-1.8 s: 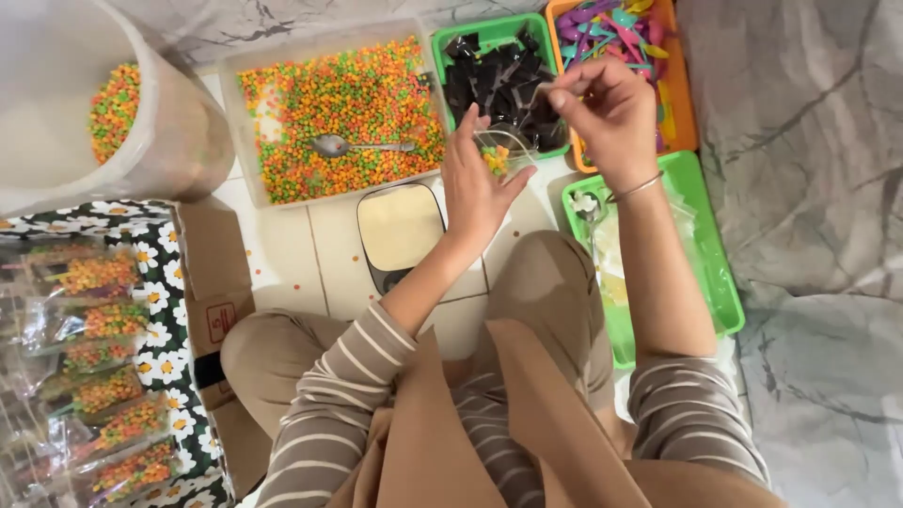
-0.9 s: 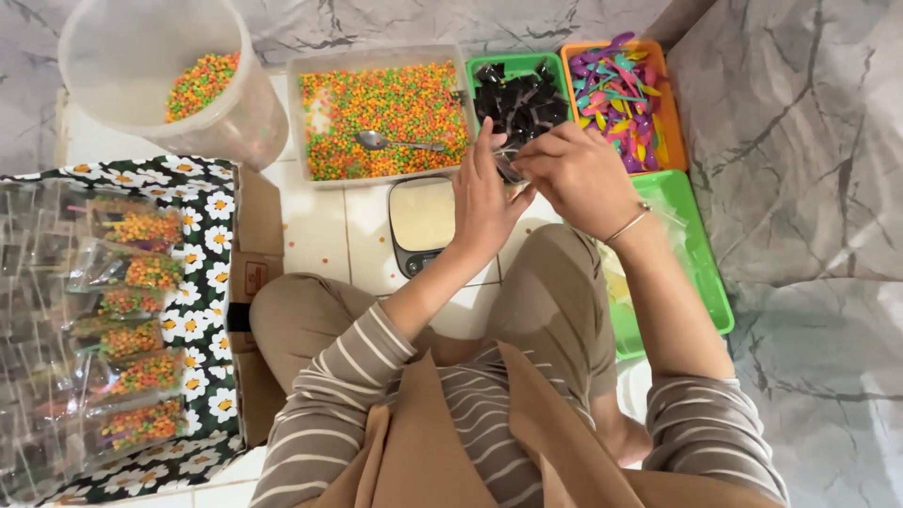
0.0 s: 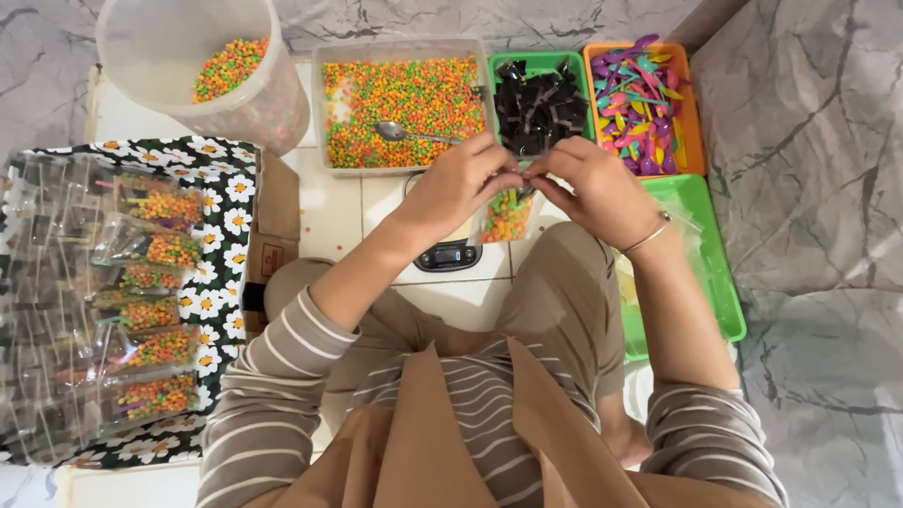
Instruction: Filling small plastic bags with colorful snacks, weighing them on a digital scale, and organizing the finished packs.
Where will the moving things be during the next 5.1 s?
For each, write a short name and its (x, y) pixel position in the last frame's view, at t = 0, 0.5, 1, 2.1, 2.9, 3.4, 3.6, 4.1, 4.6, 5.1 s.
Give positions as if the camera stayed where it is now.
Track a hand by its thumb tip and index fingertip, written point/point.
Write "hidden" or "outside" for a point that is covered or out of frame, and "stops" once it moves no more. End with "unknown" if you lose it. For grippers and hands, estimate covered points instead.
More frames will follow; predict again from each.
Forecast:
clear snack bag with dark sachet: (506, 212) (499, 227) (490, 221) (488, 207) (393, 217) (128, 300) (139, 314) (149, 326) stops
small dark sachet: (522, 189) (513, 194) (504, 197) (494, 191) (401, 195) hidden hidden hidden hidden hidden
left hand: (521, 183)/(508, 178) (503, 176)/(493, 171) (483, 176)/(473, 175) (483, 180)/(482, 173) (386, 198)/(375, 197) (91, 307)/(83, 305) (82, 327)/(77, 319) (228, 332)/(195, 297) (230, 278)/(184, 263) (326, 273)/(317, 257)
right hand: (537, 185)/(540, 178) (521, 171)/(526, 168) (521, 180)/(525, 164) (499, 180)/(499, 172) (462, 176)/(460, 165) (589, 194)/(592, 185) (584, 216)/(592, 218) (596, 232)/(603, 237) (596, 235)/(601, 237) (566, 245)/(567, 244)

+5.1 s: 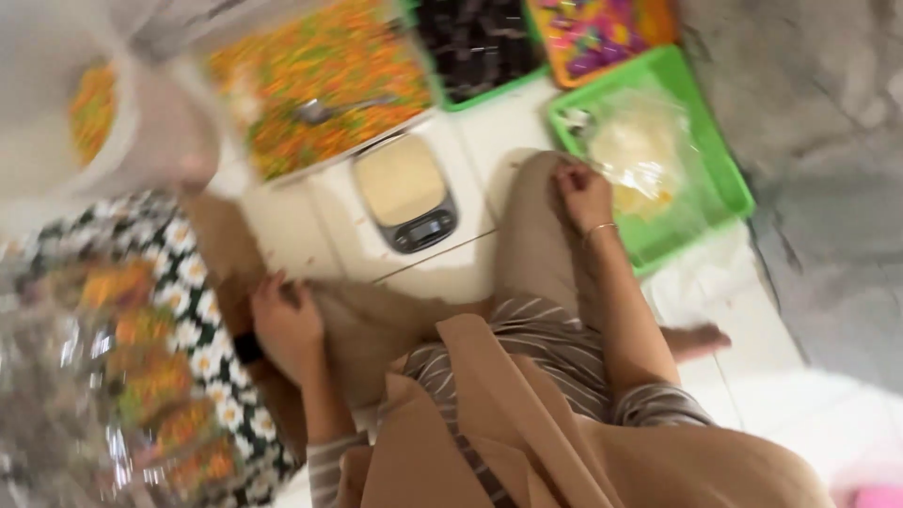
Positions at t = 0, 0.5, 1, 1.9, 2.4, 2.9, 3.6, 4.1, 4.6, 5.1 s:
small clear zip bag: hidden hidden hidden (448, 247) (455, 275) (477, 267) (505, 204) (555, 139) (559, 118) (556, 115)
small purple plastic spoon: hidden hidden hidden hidden hidden hidden hidden (600, 87) (592, 93) (621, 60)
left hand: (303, 288)/(286, 274) (291, 289)/(289, 281) (293, 293)/(289, 286) (508, 255)/(394, 210) (489, 272)/(429, 244) (463, 277)/(442, 247) (525, 223)/(512, 172) (572, 153)/(555, 106) (577, 131)/(558, 86) (574, 133)/(549, 84)
right hand: (562, 178)/(562, 174) (657, 180)/(666, 174) (680, 190)/(693, 192) (485, 284)/(493, 245) (470, 279)/(462, 281) (494, 274)/(489, 258) (526, 205)/(520, 192) (627, 96)/(629, 93) (606, 81)/(603, 73) (599, 75)/(675, 7)

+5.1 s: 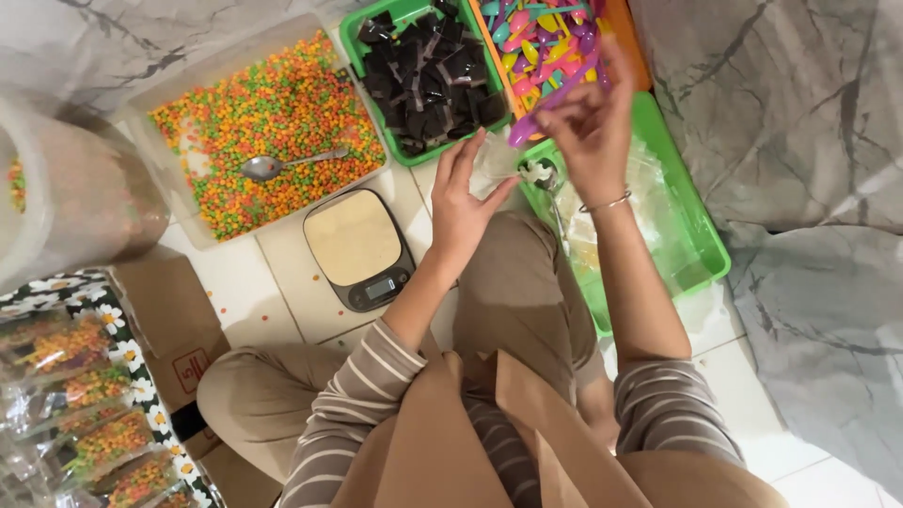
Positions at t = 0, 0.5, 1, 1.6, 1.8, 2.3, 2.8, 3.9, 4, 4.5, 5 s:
small clear zip bag: (494, 162) (399, 210) (226, 295) (198, 275) (199, 263) (193, 236) (217, 174) (219, 143) (215, 147) (168, 165) (153, 172)
small purple plastic spoon: (550, 106) (392, 219) (219, 293) (188, 279) (189, 266) (178, 239) (204, 188) hidden hidden (165, 170) (150, 171)
metal spoon: (288, 164) (288, 164) (305, 148) (297, 106) (324, 77) (304, 167) (304, 137) (178, 172) (177, 176) (250, 140) (282, 189)
left hand: (515, 178)/(481, 132) (430, 208)/(380, 177) (256, 279)/(189, 282) (236, 266)/(157, 264) (236, 259)/(160, 254) (228, 233)/(152, 219) (244, 178)/(182, 157) (255, 147)/(172, 124) (253, 151)/(174, 130) (204, 164)/(128, 157) (192, 169)/(104, 162)
right hand: (536, 115)/(605, 42) (408, 197)/(403, 191) (345, 146)/(341, 138) (352, 108)/(349, 110) (369, 82)/(364, 80) (334, 152)/(330, 154) (356, 119)/(349, 117) (231, 155)/(217, 153) (243, 148)/(234, 141) (320, 109)/(313, 105) (306, 161)/(300, 166)

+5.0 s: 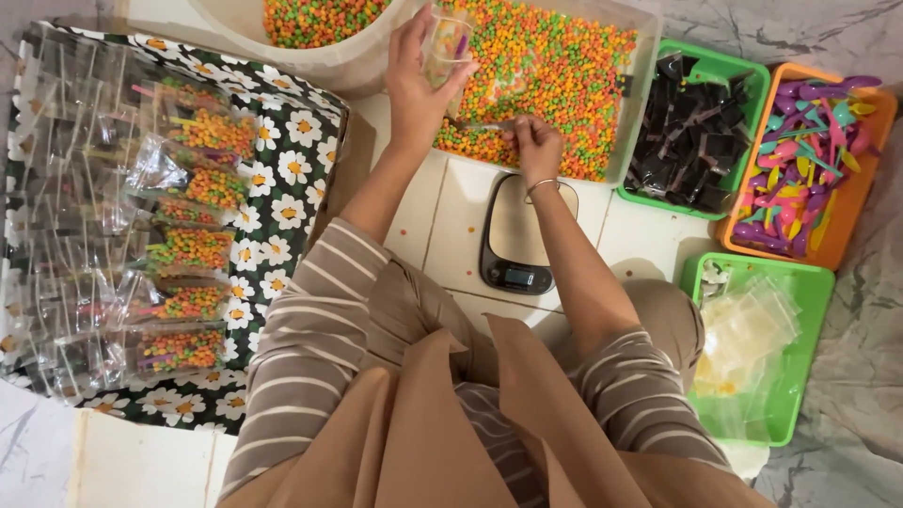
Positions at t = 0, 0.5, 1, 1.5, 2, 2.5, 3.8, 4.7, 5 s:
small clear zip bag: (449, 47) (458, 58) (501, 80) (502, 75) (458, 69) (445, 69) (509, 75) (439, 59) (441, 57)
small purple plastic spoon: (461, 47) (466, 61) (490, 84) (476, 78) (460, 71) (457, 68) hidden hidden hidden
metal spoon: (490, 127) (545, 99) (569, 56) (527, 76) (525, 65) (502, 133) (562, 58) (495, 99) (480, 128)
left hand: (473, 66)/(428, 11) (477, 82)/(444, 29) (509, 100)/(490, 38) (513, 92)/(495, 38) (476, 89)/(437, 37) (466, 83)/(432, 40) (520, 96)/(504, 41) (458, 75)/(425, 33) (460, 75)/(425, 32)
right hand: (522, 118)/(510, 118) (605, 99)/(597, 92) (648, 42)/(638, 39) (533, 75)/(529, 61) (570, 91)/(557, 80) (538, 128)/(526, 123) (615, 38)/(601, 39) (532, 99)/(520, 92) (521, 122)/(506, 117)

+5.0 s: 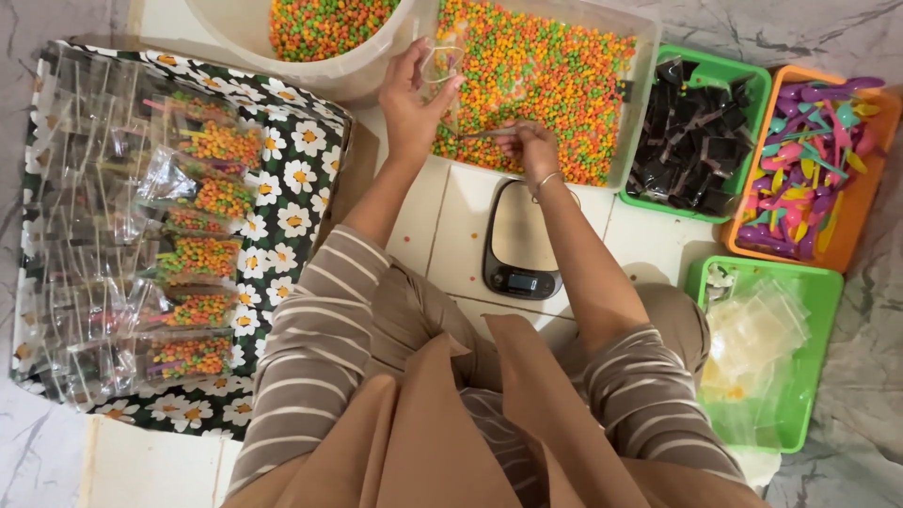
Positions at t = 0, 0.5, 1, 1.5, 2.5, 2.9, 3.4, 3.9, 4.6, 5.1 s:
small clear zip bag: (442, 65) (479, 70) (506, 74) (491, 77) (483, 77) (493, 78) (497, 102) (522, 144) (536, 221) (537, 224)
metal spoon: (481, 134) (572, 66) (569, 60) (545, 69) (579, 71) (577, 63) (546, 118) (554, 128) stops
left hand: (460, 83)/(426, 41) (492, 91)/(464, 36) (522, 93)/(487, 41) (513, 93)/(470, 39) (499, 93)/(463, 44) (516, 92)/(471, 42) (515, 91)/(475, 63) (530, 125)/(510, 98) (541, 180)/(519, 167) (511, 211)/(486, 175)
right hand: (522, 128)/(508, 123) (644, 69)/(627, 64) (626, 59)/(609, 51) (584, 114)/(575, 98) (658, 77)/(636, 71) (633, 90)/(621, 74) (568, 138)/(615, 120) (511, 177)/(510, 148) (541, 227)/(541, 211) (543, 232)/(548, 228)

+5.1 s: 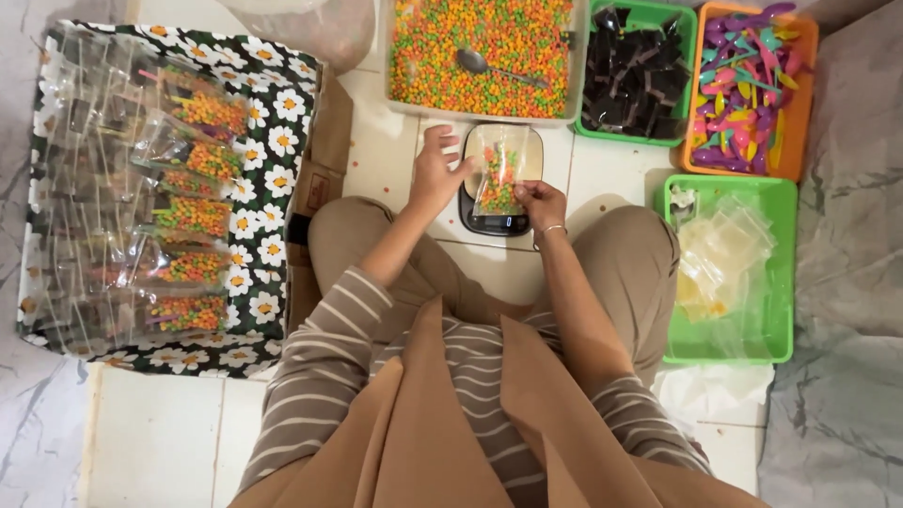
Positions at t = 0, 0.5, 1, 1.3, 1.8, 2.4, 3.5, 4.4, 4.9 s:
small clear zip bag: (501, 172) (499, 164) (501, 164) (501, 164) (501, 164) (509, 167) (537, 148) (572, 76) (568, 57)
left hand: (475, 161)/(447, 129) (411, 174)/(408, 158) (410, 171)/(407, 157) (409, 173)/(408, 160) (454, 186)/(453, 179) (495, 168)/(491, 168) (558, 171)/(524, 136) (590, 102)/(552, 75) (586, 87)/(549, 57)
right hand: (512, 189)/(517, 185) (517, 181)/(520, 178) (584, 163)/(590, 165) (652, 176)/(651, 188) (637, 176)/(639, 188) (620, 175)/(621, 185) (552, 167)/(557, 159) (596, 51)/(594, 26) (577, 30)/(574, 21)

